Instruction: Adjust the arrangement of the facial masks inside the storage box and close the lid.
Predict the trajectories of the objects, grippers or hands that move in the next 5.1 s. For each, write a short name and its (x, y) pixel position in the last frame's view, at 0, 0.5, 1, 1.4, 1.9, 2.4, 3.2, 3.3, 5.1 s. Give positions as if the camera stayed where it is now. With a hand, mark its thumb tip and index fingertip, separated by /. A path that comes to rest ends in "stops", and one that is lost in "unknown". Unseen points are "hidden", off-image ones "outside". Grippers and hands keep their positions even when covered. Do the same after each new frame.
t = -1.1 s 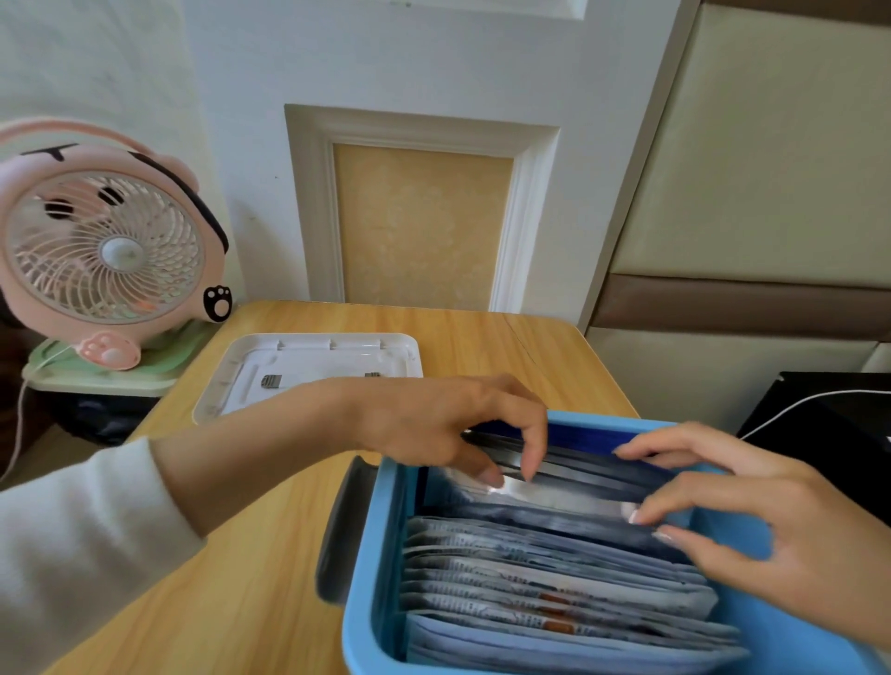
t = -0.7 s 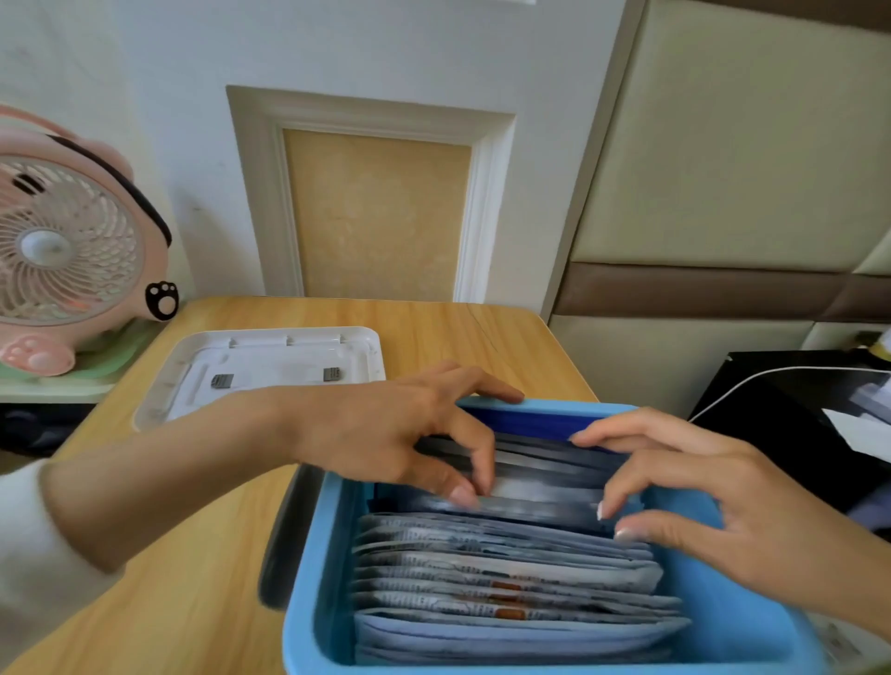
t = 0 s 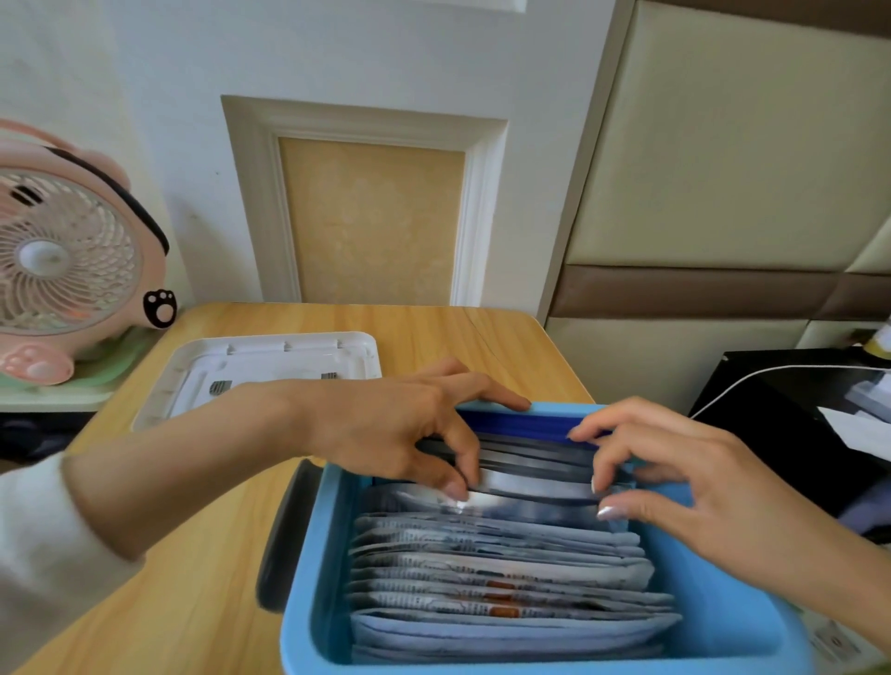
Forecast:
blue plastic storage box: (540, 546) (540, 546) (541, 545) (527, 520) (534, 484) (556, 475) (549, 480) (546, 482) (431, 553)
bunch of facial mask packets: (510, 543) (509, 545) (510, 538) (499, 510) (521, 485) (554, 485) (521, 482) (521, 482) (400, 495)
left hand: (475, 495)/(484, 506) (462, 470)/(480, 494) (434, 404)/(433, 412) (369, 410)/(376, 429) (412, 460)/(426, 351) (567, 471)/(532, 349) (511, 299)/(504, 321) (517, 308)/(498, 336) unknown
right hand: (599, 515)/(595, 499) (599, 508)/(599, 523) (647, 521)/(650, 395) (647, 390)/(651, 342) (550, 294)/(512, 243) (545, 288)/(508, 248) (562, 289)/(509, 253) (562, 289)/(511, 253) (567, 474)/(557, 437)

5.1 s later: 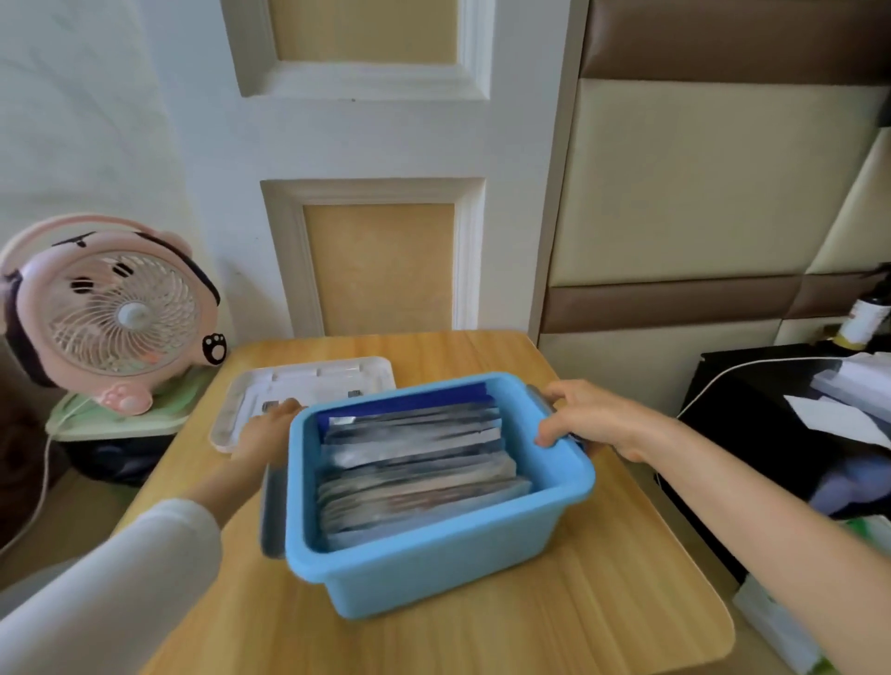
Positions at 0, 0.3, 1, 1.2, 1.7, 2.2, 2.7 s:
blue plastic storage box: (436, 490) (410, 527) (419, 597) (419, 597) (419, 597) (424, 629) (423, 482)
white lid with gray handle: (306, 394) (315, 361) (408, 475) (408, 501) (414, 531) (406, 553) (413, 426)
bunch of facial mask packets: (415, 466) (394, 503) (455, 544) hidden hidden hidden hidden
right hand: (536, 445)/(530, 421) (524, 468)/(545, 481) (526, 414)/(548, 456) (543, 440)/(599, 487) (541, 480)/(529, 469) (552, 475)/(565, 434) (528, 391)/(519, 370)

